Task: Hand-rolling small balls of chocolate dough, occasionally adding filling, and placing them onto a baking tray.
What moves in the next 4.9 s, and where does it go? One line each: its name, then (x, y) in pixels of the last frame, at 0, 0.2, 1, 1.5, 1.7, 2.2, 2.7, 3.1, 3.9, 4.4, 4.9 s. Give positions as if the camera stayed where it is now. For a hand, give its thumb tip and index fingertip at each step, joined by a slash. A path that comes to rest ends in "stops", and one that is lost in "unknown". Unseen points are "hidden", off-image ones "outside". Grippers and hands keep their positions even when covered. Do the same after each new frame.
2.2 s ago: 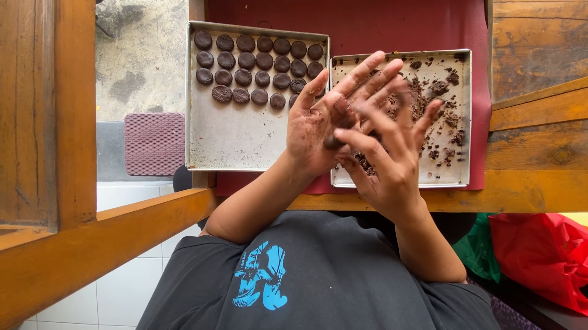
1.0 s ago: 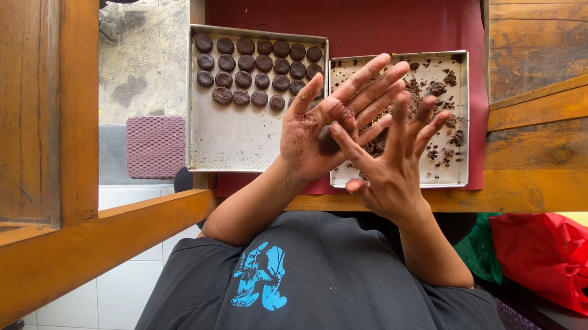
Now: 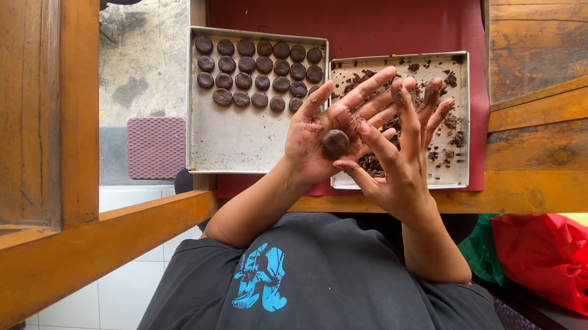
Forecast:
chocolate dough disc: (335, 143) (338, 144) (337, 144) (330, 147) (319, 151) (226, 85) (203, 96) stops
chocolate dough lump: hidden hidden hidden hidden hidden hidden hidden hidden (430, 92) (441, 83) (435, 108)
left hand: (333, 81)/(392, 71) (342, 89)/(392, 71) (337, 88)/(380, 64) (320, 91)/(374, 77) (304, 94)/(354, 77) (213, 158)/(216, 137) (213, 168)/(213, 149) (234, 155)/(239, 138) (273, 133)/(282, 125) (272, 138)/(280, 127) (276, 140)/(283, 128)
right hand: (336, 157)/(357, 126) (335, 154)/(362, 122) (336, 153)/(383, 108) (333, 154)/(330, 128) (321, 156)/(319, 143) (227, 92)/(216, 80) (211, 96)/(205, 85) (246, 92)/(230, 66) (434, 92)/(427, 88) (439, 89)/(433, 77) (439, 115)/(434, 96)

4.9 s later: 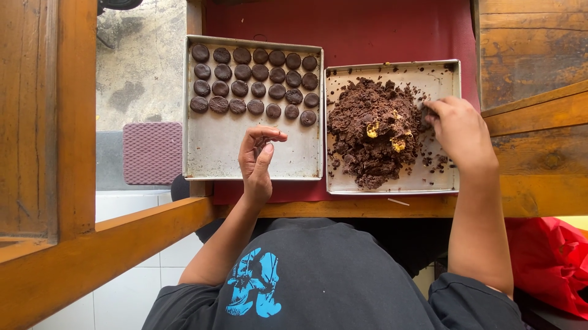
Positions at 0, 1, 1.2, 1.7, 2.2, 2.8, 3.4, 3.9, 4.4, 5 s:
chocolate dough lump: (427, 114) (427, 120) (428, 119) (426, 121) (396, 116) (346, 126) (345, 124) (339, 134) (375, 117) (340, 133)
left hand: (269, 147)/(277, 135) (273, 147)/(280, 140) (274, 147)/(283, 140) (272, 149)/(280, 141) (300, 127)/(315, 106) (346, 78)/(373, 64) (345, 77)/(368, 66) (326, 82)/(372, 65) (338, 83)/(380, 71) (346, 91)/(376, 71)
right hand: (431, 120)/(426, 102) (440, 124)/(428, 116) (440, 119)/(428, 119) (439, 123)/(424, 119) (401, 116)/(392, 103) (374, 132)/(374, 117) (385, 115)/(387, 102) (348, 137)/(338, 126) (391, 119)/(380, 102) (361, 132)/(371, 98)

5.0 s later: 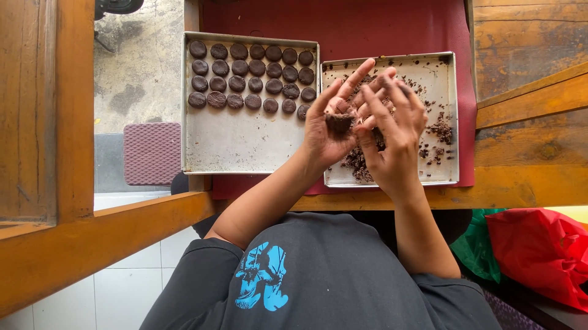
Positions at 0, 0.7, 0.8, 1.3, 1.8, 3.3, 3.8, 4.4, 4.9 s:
chocolate dough lump: (338, 124) (343, 119) (343, 119) (350, 126) (373, 109) hidden hidden hidden (351, 112)
left hand: (342, 81)/(373, 62) (338, 74)/(368, 54) (336, 72)/(366, 54) (345, 74)/(383, 59) (337, 66)/(381, 52) (378, 121)/(409, 90) (381, 98)/(410, 102) (364, 85)/(390, 87) (353, 68)/(394, 59)
right hand: (358, 122)/(368, 88) (351, 146)/(353, 121) (349, 149)/(349, 125) (346, 132)/(349, 108) (375, 116)/(379, 96) (327, 125)/(328, 86) (342, 72)/(396, 39) (366, 102)/(354, 51) (360, 111)/(349, 106)

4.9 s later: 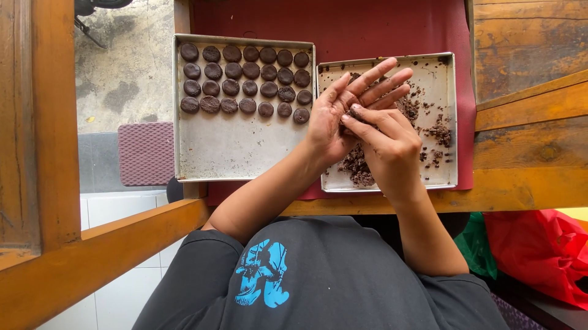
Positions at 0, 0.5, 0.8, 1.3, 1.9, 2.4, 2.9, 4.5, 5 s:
chocolate dough lump: (349, 120) (355, 119) (372, 120) (347, 126) hidden hidden hidden hidden hidden
left hand: (351, 74)/(393, 64) (352, 75)/(394, 66) (353, 84)/(388, 67) (350, 77)/(376, 68) (348, 83)/(386, 80) (346, 95)/(377, 94) (350, 94)/(371, 103) (351, 126)/(361, 87) (290, 138)/(313, 105)
right hand: (358, 120)/(346, 115) (361, 121)/(354, 106) (365, 130)/(373, 101) (353, 129)/(348, 111) (311, 129)/(307, 77) (340, 85)/(358, 32) (289, 148)/(293, 89) (338, 111)/(340, 68) (333, 124)/(323, 77)

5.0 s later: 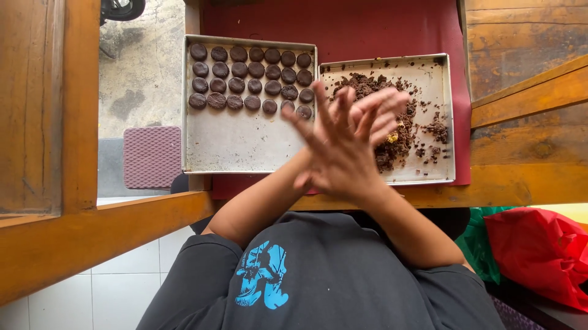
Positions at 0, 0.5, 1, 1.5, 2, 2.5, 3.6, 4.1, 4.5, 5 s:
chocolate dough lump: hidden hidden hidden hidden (332, 127) (344, 125) (348, 99) (346, 95) (343, 92) (339, 99)
left hand: (293, 129)/(315, 95) (350, 100)/(378, 93) (350, 84)/(385, 86) (353, 91)/(385, 84) (336, 80)/(380, 75) (333, 78)/(374, 63) (340, 37)/(385, 14) (331, 30)/(385, 6) (335, 26)/(386, 3) (343, 30)/(402, 17)
right hand: (334, 117)/(325, 69) (326, 105)/(342, 43) (303, 133)/(306, 71) (301, 156)/(297, 84) (344, 125)/(336, 114) (336, 131)/(337, 111) (357, 102)/(348, 75) (356, 94)/(339, 70) (362, 89)/(353, 59) (352, 89)/(336, 88)

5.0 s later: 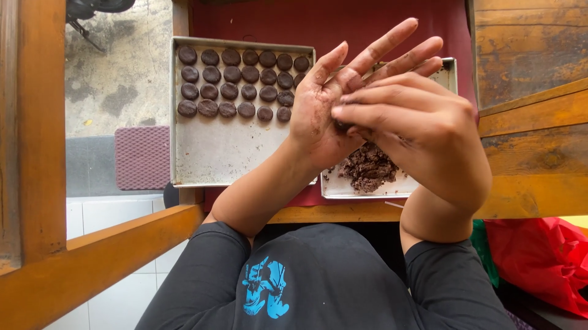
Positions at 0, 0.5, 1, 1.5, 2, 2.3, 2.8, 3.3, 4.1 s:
chocolate dough lump: (342, 120) (353, 118) (346, 124) (338, 139) (335, 139) (336, 133) (337, 128) (338, 124) hidden
left hand: (348, 46)/(411, 27) (342, 58)/(400, 34) (349, 51)/(400, 28) (326, 58)/(382, 33) (328, 58)/(382, 30) (324, 56)/(388, 29) (324, 51)/(389, 29) (329, 55)/(399, 36) (334, 54)/(402, 41)
right hand: (357, 111)/(340, 111) (350, 118)/(351, 112) (349, 120)/(335, 126) (351, 134)/(337, 137) (355, 136)/(335, 136) (358, 136)/(329, 115) (349, 194)/(316, 148) (357, 148)/(342, 102) (354, 200)/(315, 161)

